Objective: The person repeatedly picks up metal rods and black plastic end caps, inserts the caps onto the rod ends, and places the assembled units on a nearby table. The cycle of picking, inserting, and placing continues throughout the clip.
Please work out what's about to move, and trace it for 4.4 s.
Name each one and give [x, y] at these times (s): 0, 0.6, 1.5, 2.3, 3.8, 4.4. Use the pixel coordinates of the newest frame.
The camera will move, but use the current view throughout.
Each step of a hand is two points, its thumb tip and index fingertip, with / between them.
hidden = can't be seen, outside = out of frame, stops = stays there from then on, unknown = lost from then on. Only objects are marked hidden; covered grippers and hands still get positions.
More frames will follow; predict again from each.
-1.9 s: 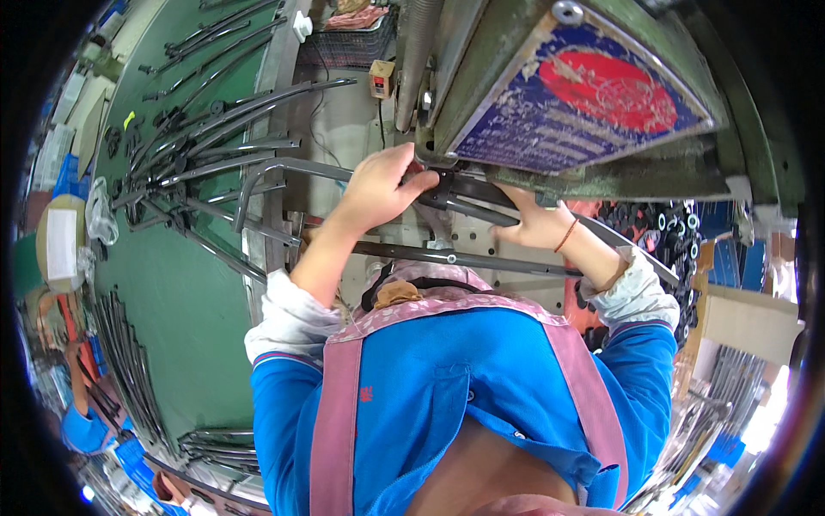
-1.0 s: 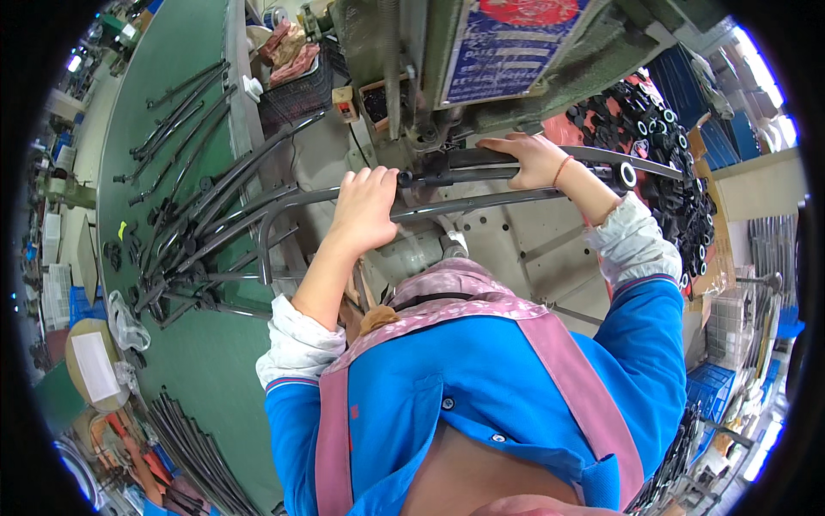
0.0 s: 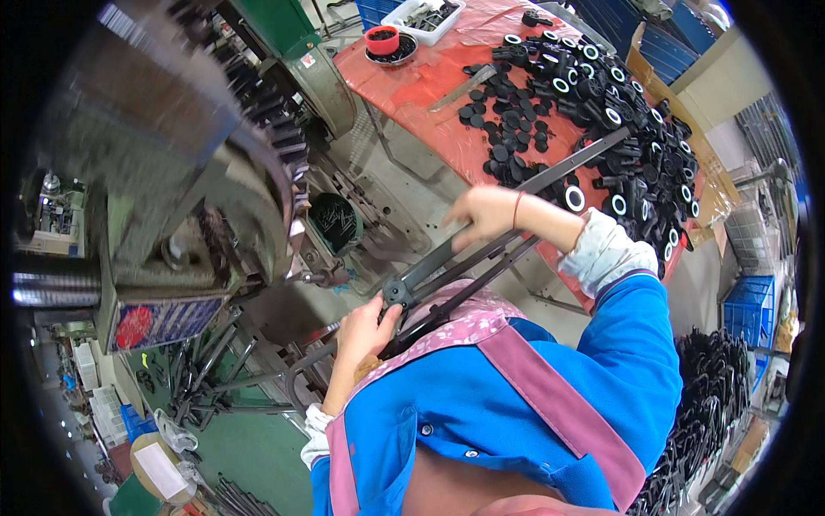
assembled folding tube frame: [432, 277] [419, 285] [401, 299] [411, 299] [405, 255] [435, 93]
round black plastic cap: hidden [487, 132] [415, 277] [404, 287] [383, 263] [417, 103]
left hand: [398, 309]/[383, 298] [403, 308]/[388, 290] [404, 301]/[392, 299] [408, 302]/[395, 297] [379, 309]/[358, 279] [395, 239]/[355, 213]
right hand: [462, 236]/[453, 216] [479, 133]/[483, 131] [418, 278]/[411, 276] [405, 287]/[398, 277] [496, 231]/[442, 190] [476, 75]/[434, 54]

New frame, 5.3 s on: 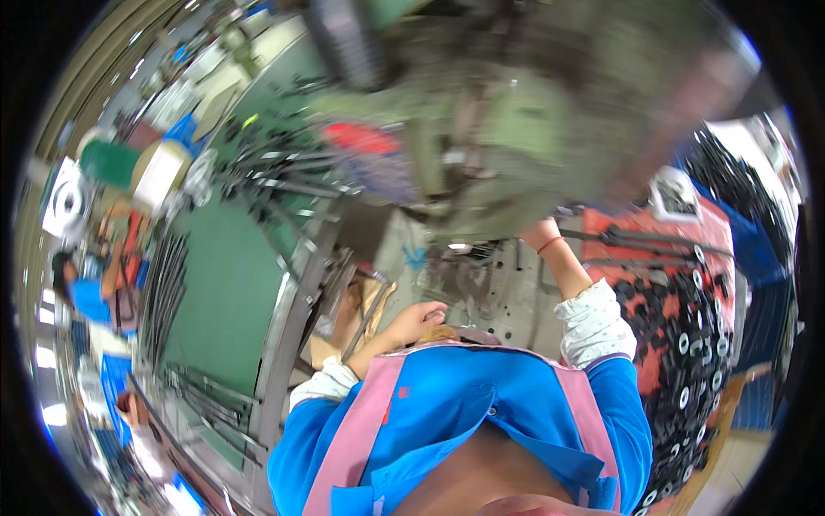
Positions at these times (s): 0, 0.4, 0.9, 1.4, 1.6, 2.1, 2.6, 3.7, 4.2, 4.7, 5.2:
bunch of short metal tubes: [213, 406] [213, 406] [213, 406] [203, 387] [208, 374] [217, 353] [203, 345] hidden hidden hidden hidden
long bent tube with hinge bracket: [266, 235] [266, 235] [266, 235] [266, 235] [266, 235] [266, 235] [266, 235] [290, 256] [333, 286] [349, 287] [335, 274]
black plastic joint with white ring: hidden hidden hidden hidden hidden hidden hidden hidden [561, 455] [557, 460] [500, 376]
left hand: [441, 320]/[444, 309] [299, 342]/[295, 335] [222, 423]/[222, 447] [226, 395]/[211, 402] [223, 380]/[206, 390] [225, 370]/[202, 363] [225, 310]/[221, 301] [295, 272]/[304, 248] [343, 297]/[351, 288] [362, 299]/[369, 293] [362, 297]/[377, 278]
right hand: [511, 218]/[514, 213] [470, 183]/[475, 180] [490, 173]/[498, 170] [499, 169]/[506, 168] [500, 171]/[507, 169] [488, 178]/[495, 176] [489, 199]/[495, 201] [433, 244]/[439, 239] [562, 444]/[568, 449] [546, 460]/[566, 468] [487, 388]/[517, 372]

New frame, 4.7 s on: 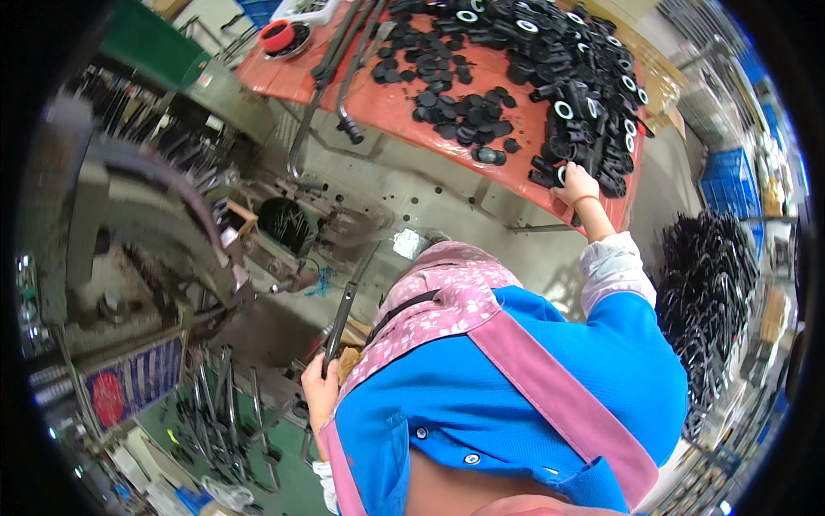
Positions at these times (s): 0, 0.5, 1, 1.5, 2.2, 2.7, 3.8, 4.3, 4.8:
long bent tube with hinge bracket: [322, 374] [303, 390] [305, 413] [303, 417] [255, 393] [253, 390] [255, 383] [256, 385] [290, 417]
black plastic joint with white ring: [557, 175] [436, 232] [348, 288] [331, 296] [278, 272] [275, 275] [300, 242] [301, 237] [302, 308]
left hand: [335, 363]/[330, 354] [327, 369]/[308, 350] [319, 393]/[299, 376] [314, 397]/[297, 380] [263, 363]/[257, 352] [260, 358]/[255, 347] [263, 364]/[254, 354] [264, 365]/[254, 354] [298, 398]/[284, 390]
right hand: [554, 187]/[569, 168] [449, 249]/[435, 212] [364, 284]/[331, 270] [349, 289]/[313, 286] [291, 280]/[259, 255] [285, 274]/[251, 258] [293, 220]/[290, 217] [301, 214]/[288, 213] [276, 190]/[267, 185]

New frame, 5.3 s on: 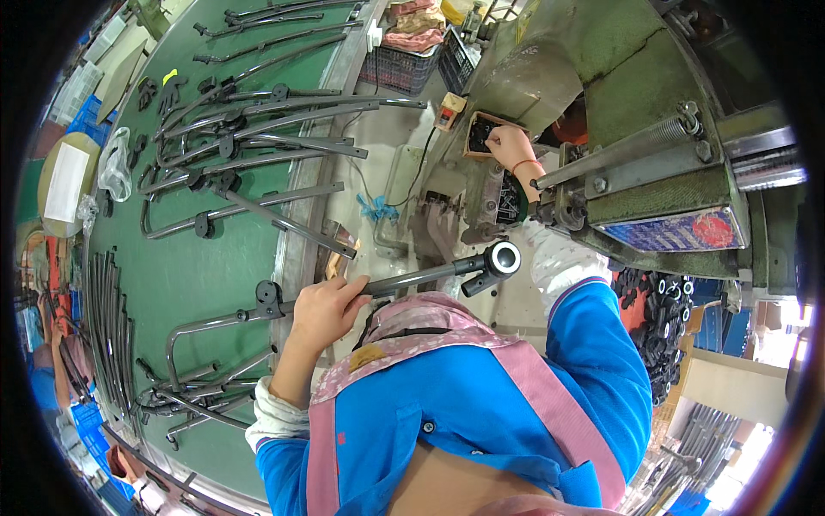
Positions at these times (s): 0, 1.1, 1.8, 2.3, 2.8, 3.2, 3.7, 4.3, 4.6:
long bent tube with hinge bracket: [329, 297] [337, 289] [324, 291] [290, 282] [268, 265] [244, 214] [256, 210] [258, 262] [269, 255]
black plastic joint with white ring: [494, 262] [505, 286] [498, 295] [477, 296] [430, 290] [430, 272] [436, 280] [426, 292] [445, 294]
short bent tube with black end fitting: hidden [205, 400] [205, 400] [205, 400] [219, 388] [253, 290] [271, 284] [280, 299] [301, 304]
left hand: [366, 300]/[366, 281] [378, 297]/[380, 278] [380, 303]/[379, 284] [270, 345]/[269, 332] [222, 398]/[214, 382] [257, 305]/[263, 278] [288, 300]/[294, 275] [318, 316]/[322, 292] [305, 292]/[307, 251]
right hand: [488, 142]/[493, 139] [526, 220]/[522, 219] [534, 218]/[528, 214] [474, 296]/[468, 286] [434, 275]/[428, 267] [436, 259]/[427, 248] [442, 270]/[434, 256] [432, 277]/[423, 267] [447, 288]/[437, 274]

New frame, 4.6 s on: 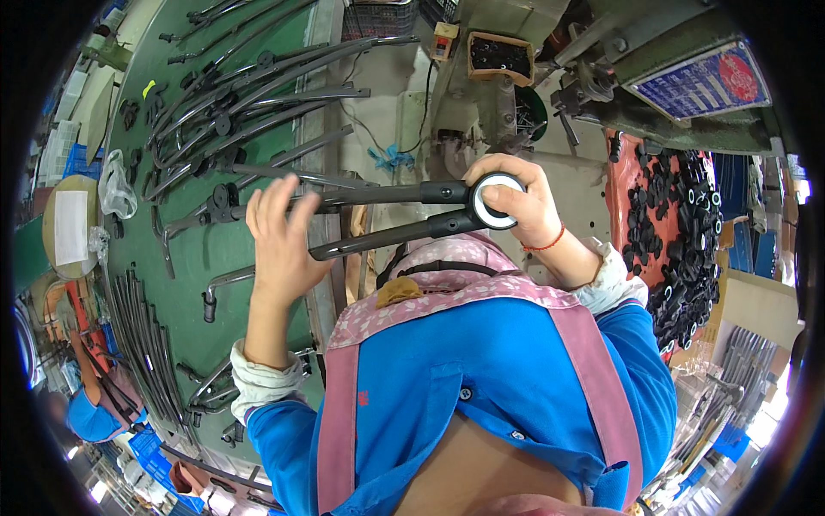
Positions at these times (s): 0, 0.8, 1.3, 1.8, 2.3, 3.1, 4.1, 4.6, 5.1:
long bent tube with hinge bracket: [284, 201] [367, 101] [364, 118] [343, 118] [328, 121] [361, 207] [388, 219] [392, 212] [434, 210]
black plastic joint with white ring: [482, 203] [558, 136] [537, 130] [540, 128] [539, 130] [562, 218] [575, 212] [574, 243] [603, 243]
short bent tube with black end fitting: [329, 250] [399, 137] [395, 146] [381, 146] [373, 148] [388, 238] [414, 254] [410, 249] [428, 237]
left hand: [331, 239]/[324, 190] [412, 132]/[440, 72] [397, 148]/[411, 93] [360, 148]/[376, 106] [345, 152]/[353, 110] [366, 239]/[379, 198] [399, 251]/[409, 211] [400, 243]/[414, 206] [425, 230]/[426, 182]
right hand: [483, 193]/[469, 183] [567, 114]/[569, 99] [559, 88]/[559, 72] [566, 79]/[564, 66] [566, 83]/[562, 71] [563, 106]/[563, 98] [549, 93]/[542, 86] [530, 145]/[535, 143] [497, 244]/[492, 221]

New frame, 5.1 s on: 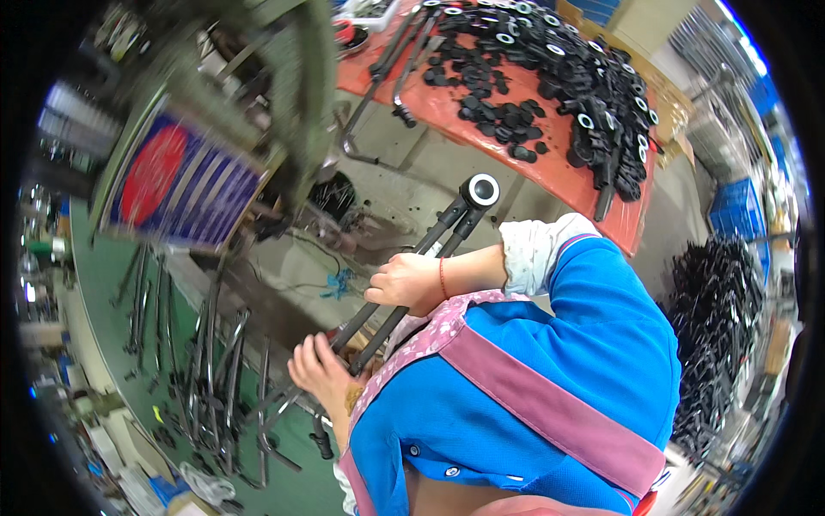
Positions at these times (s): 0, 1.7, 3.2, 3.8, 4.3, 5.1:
long bent tube with hinge bracket: [343, 338] [455, 269] [376, 349] [373, 317] [374, 280] [335, 237]
black plastic joint with white ring: [476, 197] [556, 154] hidden hidden hidden hidden
short bent tube with black end fitting: [378, 338] [493, 249] [409, 343] [413, 312] [412, 284] [380, 248]
flat curved gray metal bar: hidden [619, 69] [402, 213] [410, 180] [419, 150] [404, 112]
left hand: [357, 350]/[317, 333] [449, 294]/[413, 265] [380, 374]/[326, 348] [362, 317]/[345, 304] [342, 273]/[343, 272] [307, 229]/[308, 235]
right hand: [407, 302]/[384, 296] [613, 69]/[609, 51] [376, 294]/[341, 284] [393, 269]/[359, 265] [395, 237]/[363, 230] [360, 203]/[336, 194]

